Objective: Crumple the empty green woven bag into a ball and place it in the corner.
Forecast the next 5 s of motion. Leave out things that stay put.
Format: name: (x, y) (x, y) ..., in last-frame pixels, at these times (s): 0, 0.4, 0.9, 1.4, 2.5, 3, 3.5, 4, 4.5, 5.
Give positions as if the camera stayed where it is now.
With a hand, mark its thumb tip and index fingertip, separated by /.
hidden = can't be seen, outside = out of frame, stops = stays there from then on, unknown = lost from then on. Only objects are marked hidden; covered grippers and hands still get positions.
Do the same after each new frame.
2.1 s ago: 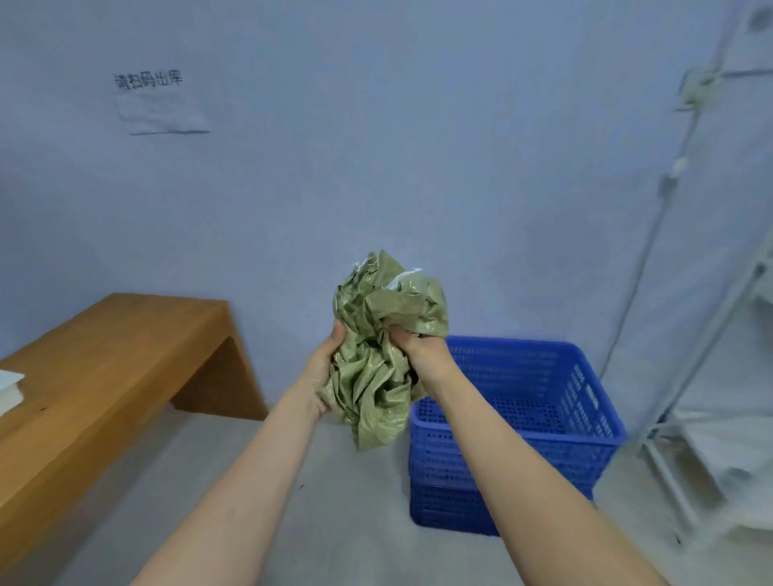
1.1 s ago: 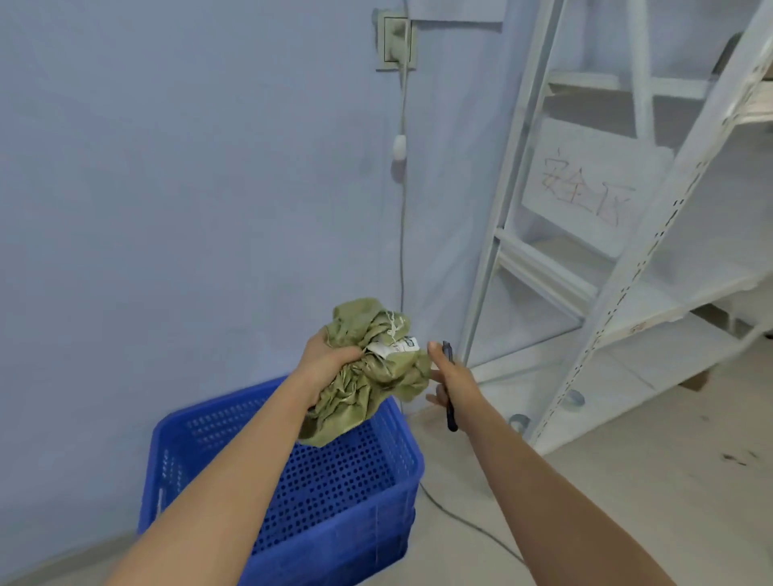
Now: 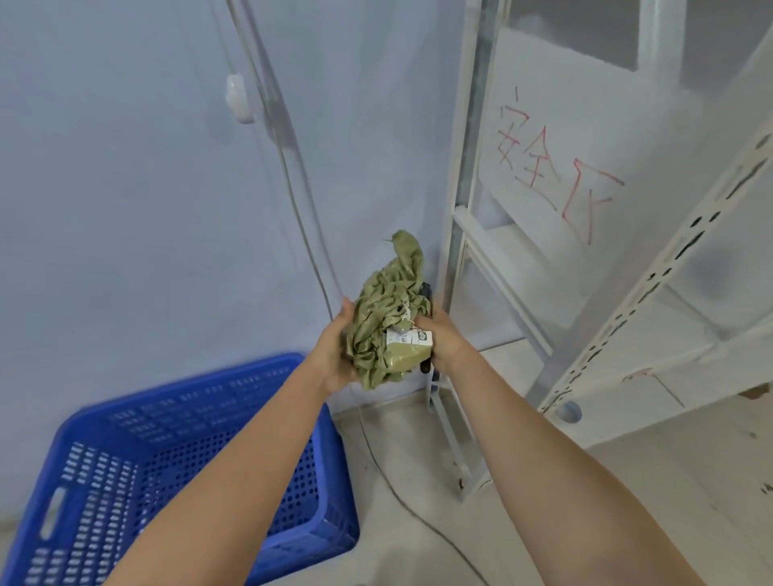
green woven bag: (389, 320) (348, 299) (340, 297) (365, 322) (406, 395) (407, 396) (406, 401) (396, 404) stops
black utility knife: (426, 326) (395, 339) (434, 335) (415, 405) hidden hidden hidden (436, 408) (422, 419) (391, 361)
left hand: (350, 296)/(384, 317) (386, 348)/(399, 359) (386, 374)/(376, 372) (405, 390)/(393, 383) (415, 424)/(404, 424) (414, 423)/(412, 426) (399, 422)/(393, 425) (397, 424)/(383, 420) (410, 423)/(411, 423) (356, 373)/(362, 371)
right hand: (395, 324)/(394, 301) (380, 360)/(377, 337) (417, 330)/(425, 328) (388, 384)/(391, 383) (414, 426)/(428, 418) (408, 410)/(423, 405) (415, 407)/(423, 409) (434, 411)/(436, 413) (417, 416)/(413, 413) (387, 352)/(382, 354)

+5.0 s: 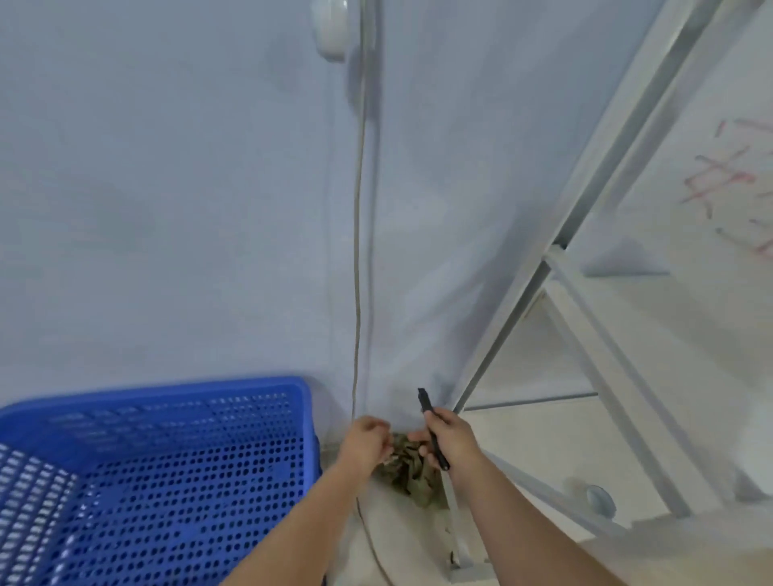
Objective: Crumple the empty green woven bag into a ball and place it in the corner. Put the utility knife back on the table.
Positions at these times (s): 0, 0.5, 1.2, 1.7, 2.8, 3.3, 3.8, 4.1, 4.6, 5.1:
black utility knife: (434, 430) (338, 392) hidden hidden hidden hidden hidden hidden hidden hidden
left hand: (383, 436)/(392, 436) (58, 391)/(35, 354) unknown
right hand: (429, 417)/(422, 418) (341, 405)/(332, 402) unknown

